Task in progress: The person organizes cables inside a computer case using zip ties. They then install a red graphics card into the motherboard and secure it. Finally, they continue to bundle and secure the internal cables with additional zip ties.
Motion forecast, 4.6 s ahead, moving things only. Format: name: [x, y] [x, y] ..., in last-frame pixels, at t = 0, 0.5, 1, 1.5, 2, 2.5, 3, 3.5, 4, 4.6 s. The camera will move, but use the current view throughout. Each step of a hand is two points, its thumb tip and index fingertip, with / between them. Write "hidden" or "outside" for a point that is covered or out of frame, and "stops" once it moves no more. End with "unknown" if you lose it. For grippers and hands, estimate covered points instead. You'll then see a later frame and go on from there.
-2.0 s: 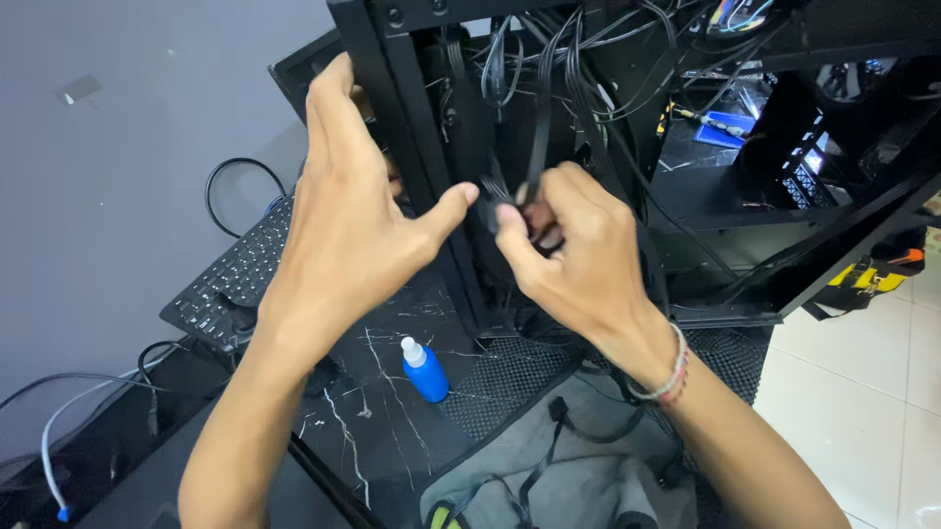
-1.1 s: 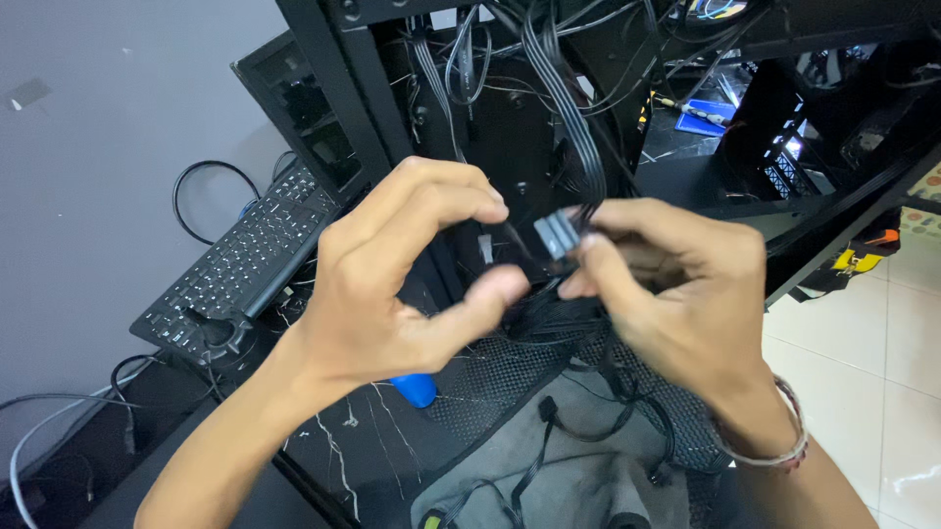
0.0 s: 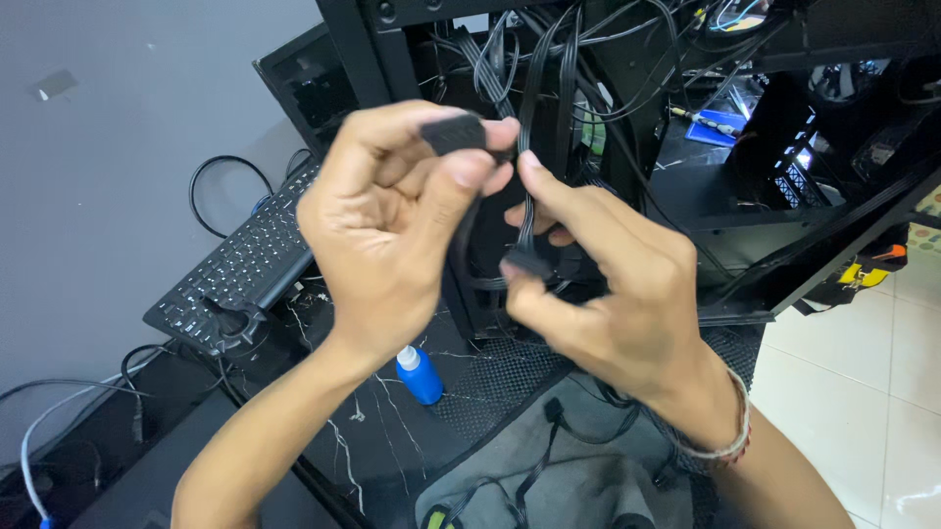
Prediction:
flat black SATA power cables: [518, 220] [566, 194] [585, 181] [599, 173] [615, 148] [639, 95] [617, 107] [598, 110] [551, 161] [548, 156]
left hand: [480, 160]/[463, 126] [540, 216]/[554, 170] [576, 225]/[580, 128] [563, 158]/[583, 149] [552, 148]/[574, 151] [597, 91]/[608, 82] [552, 98]/[585, 81] [534, 89]/[547, 84] [494, 130]/[490, 140] [480, 120]/[502, 124]
right hand: [516, 252]/[528, 165] [557, 242]/[568, 229] [584, 238]/[606, 223] [576, 165]/[622, 132] [598, 151]/[666, 141] [624, 110]/[728, 41] [651, 88]/[639, 78] [617, 121]/[630, 83] [574, 209]/[590, 187] [600, 161]/[596, 139]

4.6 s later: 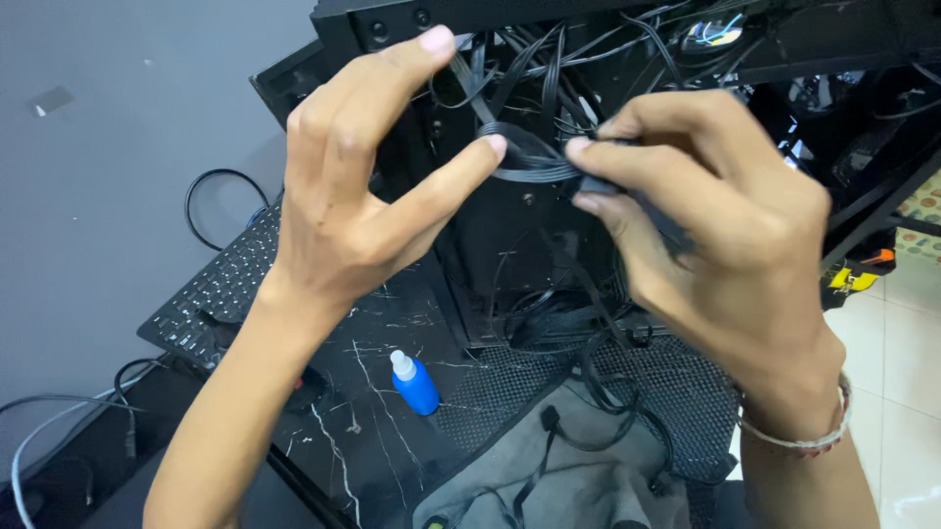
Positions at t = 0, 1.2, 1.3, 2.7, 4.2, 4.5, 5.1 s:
flat black SATA power cables: [537, 165] [539, 165] [538, 165] [626, 116] [605, 88] [619, 63] [527, 196]
left hand: [471, 131]/[491, 134] [418, 82]/[444, 90] [432, 89]/[453, 91] [563, 56]/[636, 63] [611, 135]/outside [569, 42]/[572, 59] [480, 156]/[496, 177]
right hand: [587, 169]/[582, 147] [582, 188]/[583, 163] [582, 188]/[584, 163] [641, 112]/[639, 99] [631, 78]/[664, 52] [642, 77]/[668, 52] [707, 110]/[705, 97]

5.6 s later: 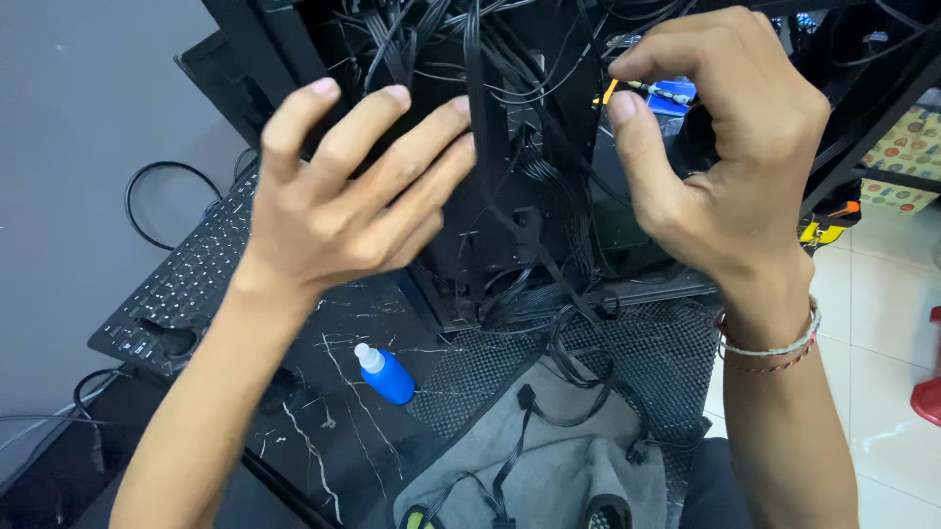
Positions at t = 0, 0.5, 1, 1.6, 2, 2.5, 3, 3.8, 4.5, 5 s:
flat black SATA power cables: [400, 66] [412, 65] hidden hidden hidden hidden hidden [477, 184] [477, 184] hidden
long black power cable with plugs: [570, 411] [570, 411] [570, 411] [570, 411] [570, 411] [570, 411] [570, 411] [570, 411] [570, 411] [567, 384]
left hand: [429, 166]/[463, 133] [467, 149]/[467, 149] [468, 141]/[454, 69] [435, 92]/[444, 85] [463, 183]/[466, 153] [432, 233]/[452, 240] [457, 259]/[443, 255] [483, 270]/[474, 260] [515, 329]/[505, 305] [542, 373]/[527, 328]
right hand: [624, 83]/[626, 79] [608, 87]/[616, 91] [614, 96]/[631, 73] [560, 177]/[569, 145] [559, 201]/[591, 188] [575, 211]/[589, 219] [555, 183]/[587, 196] [577, 235]/[530, 223] [624, 321]/[596, 325] [586, 346]/[585, 323]

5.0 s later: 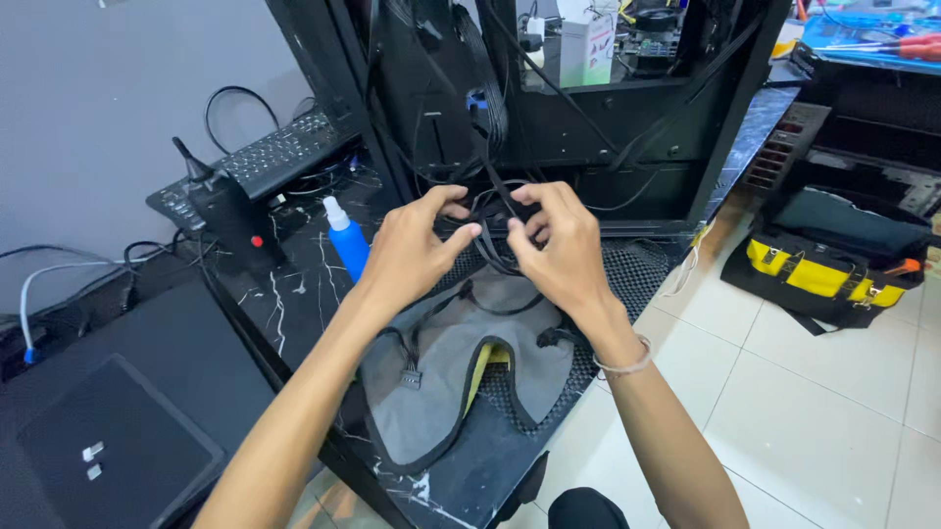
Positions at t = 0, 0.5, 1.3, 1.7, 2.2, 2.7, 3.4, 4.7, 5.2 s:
long black power cable with plugs: [497, 257] [495, 260] [501, 247] [526, 227] [534, 260] [520, 251] [545, 225] [507, 213] [508, 196]
left hand: [470, 228]/[466, 192] [464, 231]/[475, 221] [479, 240]/[478, 212] [507, 204]/[493, 187] [518, 192]/[511, 209] [524, 202]/[501, 198] [530, 166]/[489, 164] [440, 165]/[429, 164] [360, 145]/[358, 130]
right hand: [517, 220]/[516, 194] [527, 212]/[517, 198] [528, 223]/[539, 208] [556, 193]/[561, 199] [576, 221]/[543, 210] [518, 203]/[521, 205] [560, 207]/[561, 228] [576, 166]/[575, 178] [627, 180]/[633, 202]

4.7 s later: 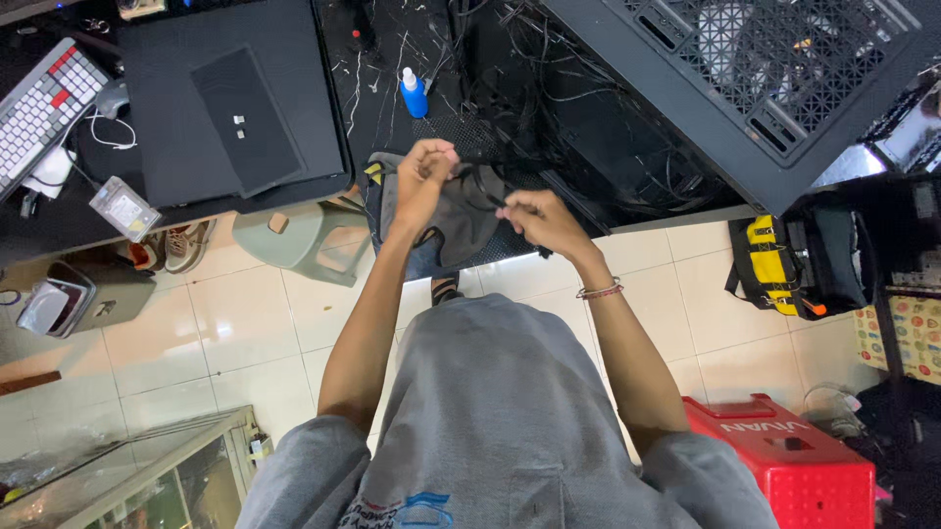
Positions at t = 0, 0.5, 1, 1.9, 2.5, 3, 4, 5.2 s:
long black power cable with plugs: [482, 188] [488, 180] [462, 165] [427, 176] [462, 204] [470, 204] [465, 201] [552, 224]
left hand: [455, 155]/[452, 146] [416, 126]/[420, 111] [400, 145]/[410, 111] [373, 133]/[376, 113] [450, 181]/[454, 161] [449, 194]/[444, 161] [462, 208]/[467, 177] [549, 235]/[548, 239]
right hand: [509, 212]/[503, 217] [523, 236]/[527, 239] [491, 208]/[498, 202] [460, 197]/[463, 171] [474, 202]/[454, 211] [477, 216]/[482, 227] [476, 211]/[480, 224] [562, 211]/[556, 210]

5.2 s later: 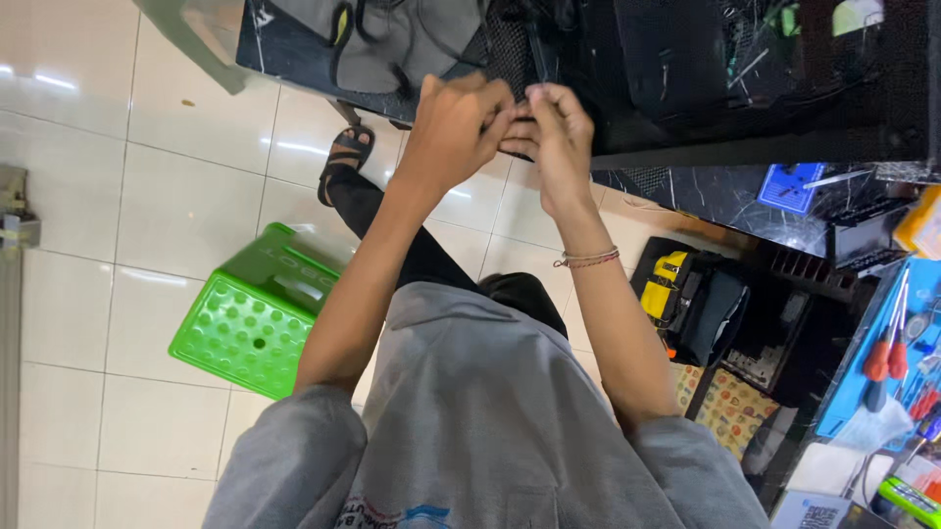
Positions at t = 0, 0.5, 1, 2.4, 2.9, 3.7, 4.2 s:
long black power cable with plugs: [512, 100] [530, 38] [533, 4] [521, 28] [532, 15] [535, 16] [524, 3]
left hand: [502, 109]/[498, 114] [533, 51]/[532, 52] [530, 18]/[547, 8] [511, 34]/[523, 23] [540, 12]/[543, 17] [531, 28]/[521, 22] outside
right hand: [533, 91]/[526, 89] [543, 60]/[529, 49] [549, 32]/[528, 32] [565, 17]/[567, 6] [562, 18]/[569, 17] [554, 18]/[565, 20] [559, 33]/[562, 34]

